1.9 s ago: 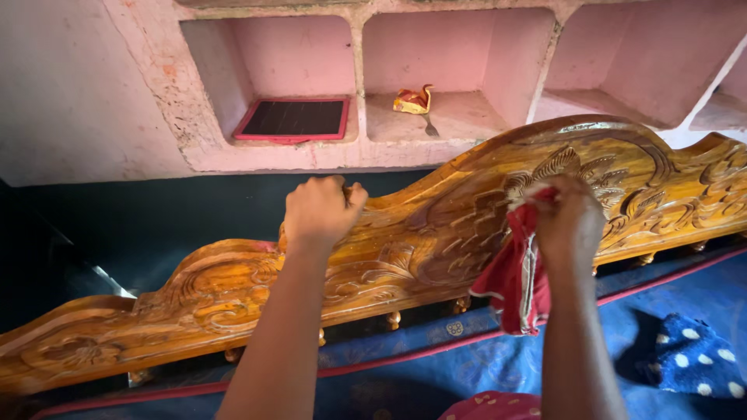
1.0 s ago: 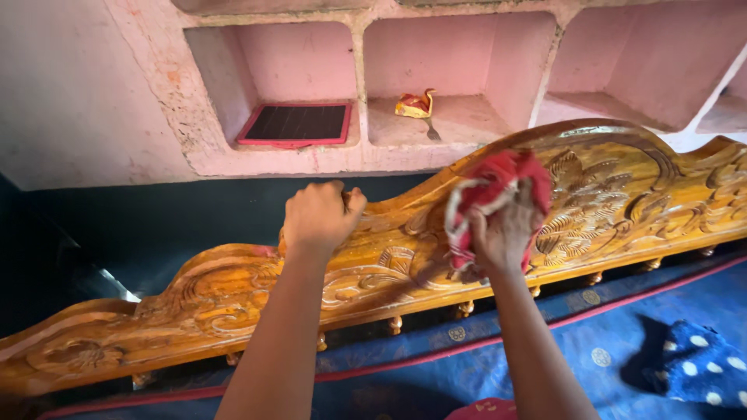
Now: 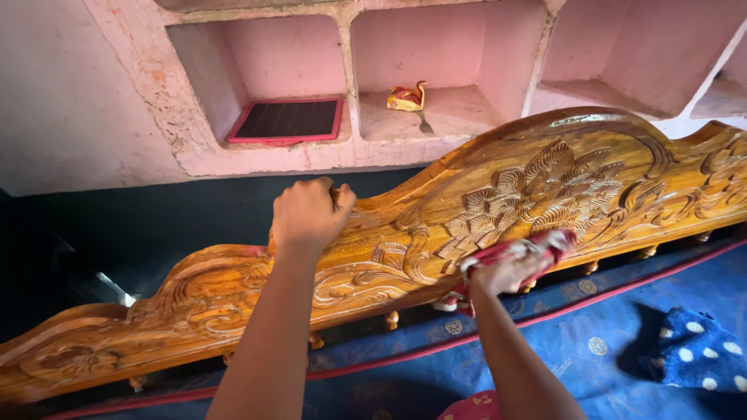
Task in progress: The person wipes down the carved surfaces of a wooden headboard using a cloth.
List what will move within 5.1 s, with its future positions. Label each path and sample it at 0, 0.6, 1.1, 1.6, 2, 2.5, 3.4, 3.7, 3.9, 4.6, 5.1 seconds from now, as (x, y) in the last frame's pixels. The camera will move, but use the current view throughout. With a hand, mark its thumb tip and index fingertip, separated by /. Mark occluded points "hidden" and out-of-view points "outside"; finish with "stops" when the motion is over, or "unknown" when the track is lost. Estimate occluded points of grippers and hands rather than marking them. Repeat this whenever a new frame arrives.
red cloth with white trim: (509, 259) (492, 245) (573, 195) (507, 257) (482, 232) (578, 190) (499, 198) (572, 191) (556, 205) (471, 222) (444, 254)
right hand: (501, 234)/(534, 228) (451, 229)/(485, 208) (557, 173)/(591, 151) (461, 239)/(507, 234) (416, 233)/(441, 204) (541, 171)/(567, 143) (435, 188)/(453, 155) (533, 157)/(569, 129) (522, 174)/(559, 156) (427, 215)/(445, 191) (394, 253)/(401, 236)

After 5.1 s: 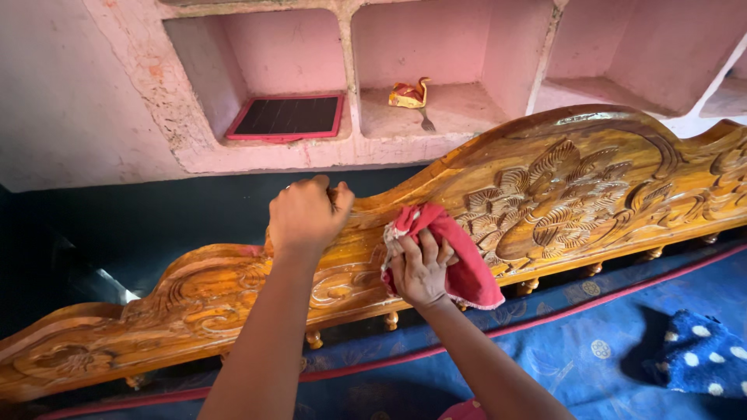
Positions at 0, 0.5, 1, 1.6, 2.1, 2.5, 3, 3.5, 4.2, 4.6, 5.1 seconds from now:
red cloth with white trim: (446, 253) (466, 228) (504, 193) (556, 172) (505, 201) (445, 234) (487, 203) (562, 162) (613, 157) (640, 156) (640, 157)
right hand: (395, 253)/(401, 235) (417, 229)/(429, 204) (459, 186)/(486, 156) (517, 155)/(559, 128) (463, 188)/(491, 164) (398, 235)/(407, 208) (399, 186)/(404, 176) (484, 133)/(495, 129) (568, 106)/(566, 110) (612, 101)/(608, 117) (620, 102)/(616, 109)

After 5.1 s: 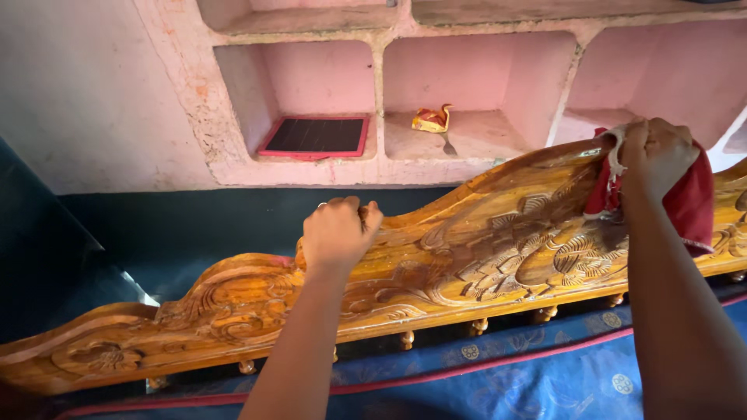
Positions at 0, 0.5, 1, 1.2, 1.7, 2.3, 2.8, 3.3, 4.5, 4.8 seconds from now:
red cloth with white trim: (665, 190) (683, 192) (662, 204) (665, 210) (668, 205) (558, 190) (441, 284) (563, 232) (511, 298) (471, 263)
right hand: (644, 135)/(641, 142) (673, 135)/(658, 138) (701, 149)/(675, 158) (708, 155)/(678, 161) (703, 161)/(683, 158) (490, 165)/(502, 150) (384, 284)/(392, 258) (522, 214)/(553, 192) (487, 264)/(524, 261) (421, 244)/(455, 222)

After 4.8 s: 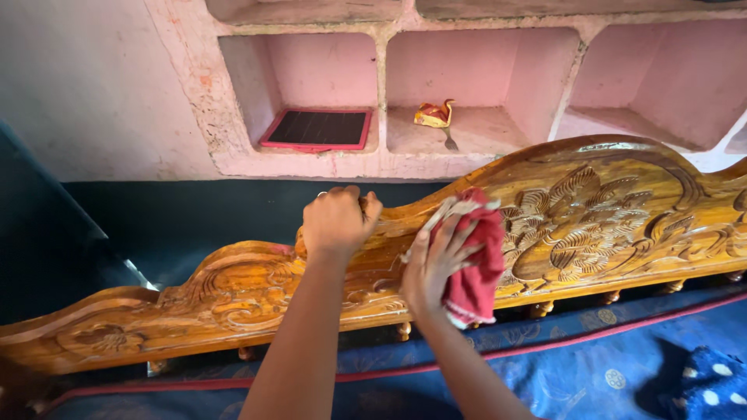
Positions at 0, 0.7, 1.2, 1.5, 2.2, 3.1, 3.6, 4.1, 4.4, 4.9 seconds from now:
red cloth with white trim: (469, 253) (517, 273) (542, 221) (543, 227) (563, 213) (564, 254) (507, 260) (569, 216) (587, 216) (518, 281)
right hand: (420, 234)/(454, 212) (501, 244)/(535, 240) (493, 194)/(526, 177) (499, 205)/(531, 189) (516, 196)/(547, 173) (563, 220)/(598, 219) (469, 233)/(508, 225) (517, 193)/(558, 171) (562, 185)/(600, 167) (495, 261)/(527, 246)

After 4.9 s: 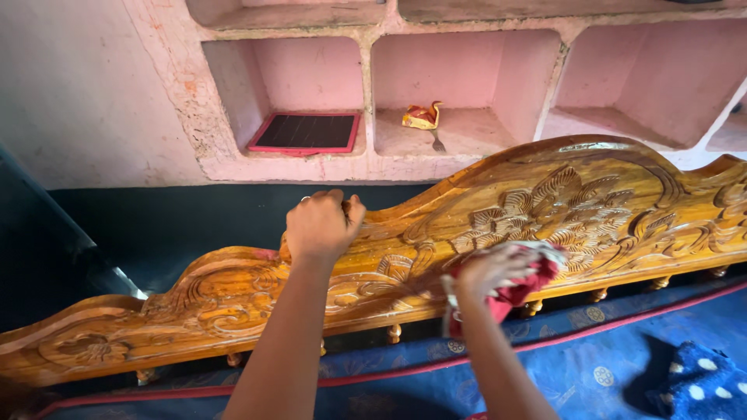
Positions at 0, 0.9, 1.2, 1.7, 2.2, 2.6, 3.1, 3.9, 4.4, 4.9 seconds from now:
red cloth with white trim: (508, 283) (514, 246) (485, 262) (494, 265) (561, 235) (496, 283) (581, 233) (544, 223) (563, 282) (611, 243)
right hand: (485, 263)/(516, 248) (470, 226)/(499, 210) (443, 245)/(465, 227) (447, 252)/(467, 234) (527, 208)/(560, 191) (491, 244)/(519, 251) (558, 203)/(585, 183) (505, 197)/(534, 174) (576, 237)/(602, 254) (595, 203)/(634, 191)

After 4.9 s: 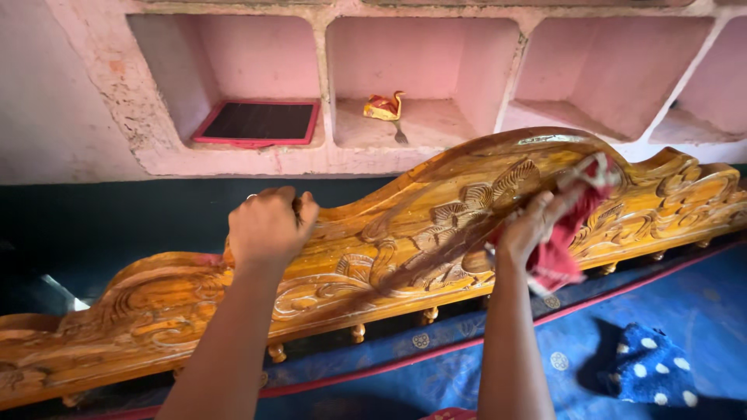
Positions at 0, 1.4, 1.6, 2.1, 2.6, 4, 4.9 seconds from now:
red cloth with white trim: (560, 226) (471, 241) (462, 249) (467, 248) (442, 259) (422, 293) (431, 259)
left hand: (309, 195)/(290, 210) (305, 190)/(288, 204) (307, 191)/(289, 207) (306, 193)/(288, 209) (305, 191)/(288, 207) (306, 193)/(289, 209) (401, 155)/(389, 142)
right hand: (544, 188)/(579, 175) (489, 224)/(492, 208) (483, 223)/(481, 219) (487, 222)/(486, 211) (453, 240)/(453, 227) (428, 274)/(427, 265) (426, 234)/(434, 218)

